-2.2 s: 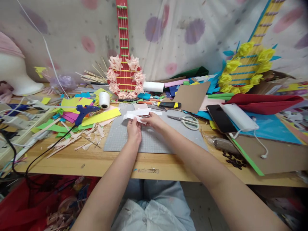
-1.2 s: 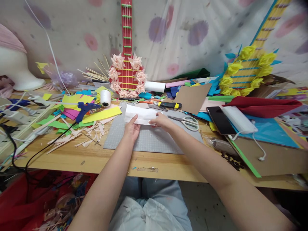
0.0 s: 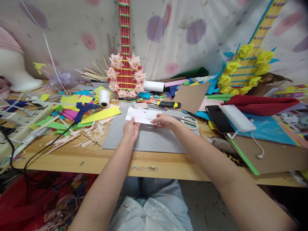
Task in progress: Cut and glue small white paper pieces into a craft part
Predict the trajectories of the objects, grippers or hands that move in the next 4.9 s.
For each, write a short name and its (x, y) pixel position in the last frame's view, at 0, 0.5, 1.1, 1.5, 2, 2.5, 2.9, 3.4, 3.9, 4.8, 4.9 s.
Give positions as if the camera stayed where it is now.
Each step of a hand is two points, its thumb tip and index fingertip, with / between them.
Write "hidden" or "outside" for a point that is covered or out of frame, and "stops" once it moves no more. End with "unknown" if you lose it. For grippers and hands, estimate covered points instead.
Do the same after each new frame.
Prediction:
white paper sheet: (142, 116) (142, 116) (146, 117) (155, 120) (157, 122) (157, 121) (156, 121) (147, 118) (143, 116) (140, 115) (140, 115)
white-handled scissors: (186, 121) (186, 121) (186, 121) (186, 121) (186, 121) (186, 121) (186, 121) (186, 121) (184, 120) (168, 125) (169, 125)
left hand: (134, 117)/(134, 113) (134, 117)/(133, 112) (141, 115)/(142, 112) (152, 112)/(152, 113) (156, 113)/(155, 115) (154, 115)/(151, 116) (153, 115)/(148, 117) (145, 114)/(141, 117) (139, 115)/(137, 117) (136, 114)/(135, 115) (136, 114)/(135, 115)
right hand: (151, 124)/(153, 118) (150, 125)/(152, 119) (154, 115)/(157, 103) (148, 110)/(142, 101) (150, 111)/(145, 104) (151, 109)/(147, 102) (150, 109)/(146, 102) (165, 109)/(164, 104) (188, 124)/(187, 119) (165, 130)/(166, 131) (166, 129)/(166, 132)

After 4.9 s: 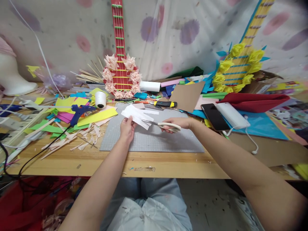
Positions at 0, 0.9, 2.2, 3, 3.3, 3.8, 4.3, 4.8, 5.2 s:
white-handled scissors: (161, 125) (165, 125) (160, 126) (160, 125) (158, 125) (155, 124) (153, 123) stops
right hand: (162, 129)/(163, 131) (168, 128)/(166, 133) (163, 128)/(159, 134) (164, 127)/(160, 133) (161, 128)/(158, 133) (156, 129)/(156, 131) (154, 129)/(157, 130) stops

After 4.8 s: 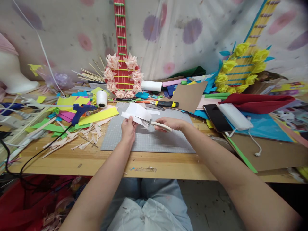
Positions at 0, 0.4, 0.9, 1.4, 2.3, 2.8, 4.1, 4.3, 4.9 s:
white-handled scissors: (154, 123) (153, 123) (155, 123) (150, 121) (151, 121) (151, 121) (151, 121) (155, 122) (153, 100)
left hand: (132, 115)/(132, 116) (132, 116)/(132, 116) (133, 115)/(132, 116) (136, 115)/(134, 115) (136, 115)/(134, 116) (136, 115)/(135, 116) (136, 115)/(135, 115) (135, 115)/(133, 116) (143, 120)/(142, 118)
right hand: (154, 130)/(158, 130) (154, 129)/(159, 130) (155, 129)/(159, 130) (150, 127)/(151, 128) (150, 126)/(153, 128) (151, 127)/(153, 129) (151, 126)/(154, 129) (157, 126)/(159, 131) (150, 113)/(151, 105)

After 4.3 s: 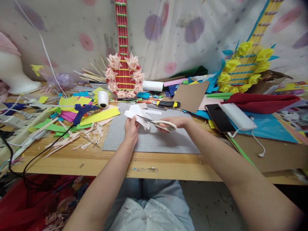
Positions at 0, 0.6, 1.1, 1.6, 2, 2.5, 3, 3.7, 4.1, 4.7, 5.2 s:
white paper sheet: (137, 112) (144, 114) (149, 122) (149, 124) (148, 124) (149, 124) (148, 123) (147, 121) (141, 118) (139, 117) (138, 116)
white-handled scissors: (156, 123) (155, 100) (141, 105) (138, 109) (138, 109) (138, 108) (136, 109) (134, 109) (156, 114) (156, 124) (155, 124)
left hand: (136, 116)/(135, 116) (145, 120)/(144, 118) (149, 124)/(147, 122) (150, 127)/(148, 125) (149, 127)/(149, 124) (150, 126)/(149, 124) (148, 125)/(147, 123) (142, 119)/(139, 121) (133, 116)/(131, 119) (130, 116)/(129, 117) (130, 116)/(130, 117)
right hand: (159, 126)/(161, 131) (152, 114)/(153, 105) (144, 118)/(140, 110) (146, 122)/(142, 115) (147, 121)/(142, 114) (146, 120)/(142, 113) (143, 120)/(141, 112) (138, 118)/(138, 111) (156, 121)/(159, 121) (158, 131)/(160, 131) (156, 130)/(160, 131)

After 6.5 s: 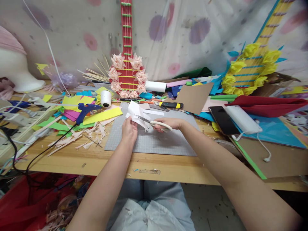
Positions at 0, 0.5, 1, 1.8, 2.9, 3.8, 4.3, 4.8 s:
right hand: (154, 128)/(155, 130) (151, 130)/(153, 130) (150, 129)/(154, 130) (151, 130)/(156, 130) (147, 128)/(153, 128) (146, 127)/(152, 127) (151, 127)/(154, 128) (146, 125)/(150, 127)

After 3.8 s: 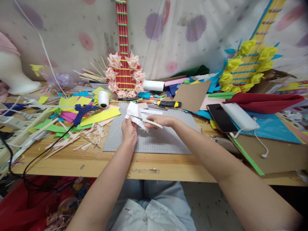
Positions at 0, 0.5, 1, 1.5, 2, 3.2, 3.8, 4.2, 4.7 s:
white paper sheet: (135, 112) (134, 113) (134, 111) (134, 112) (133, 112) (141, 121) stops
white-handled scissors: (146, 121) (149, 121) (147, 120) (145, 120) (145, 120) (161, 113) (178, 120) (181, 119) (187, 118)
narrow white paper strip: hidden hidden hidden hidden hidden (113, 115) (136, 114) (154, 112) (155, 110)
left hand: (131, 116)/(131, 117) (130, 116)/(130, 117) (131, 116)/(131, 116) (131, 116)/(131, 116) (131, 116)/(132, 116) (112, 113)/(112, 116) (138, 102)/(138, 102) (160, 116)/(157, 116) (152, 111)/(147, 109)
right hand: (144, 127)/(150, 127) (149, 126)/(153, 128) (144, 124)/(148, 127) (143, 127)/(148, 126) (142, 126)/(148, 126) (160, 118)/(162, 121) (182, 123)/(182, 121) (156, 112)/(154, 106) (160, 107)/(161, 103)

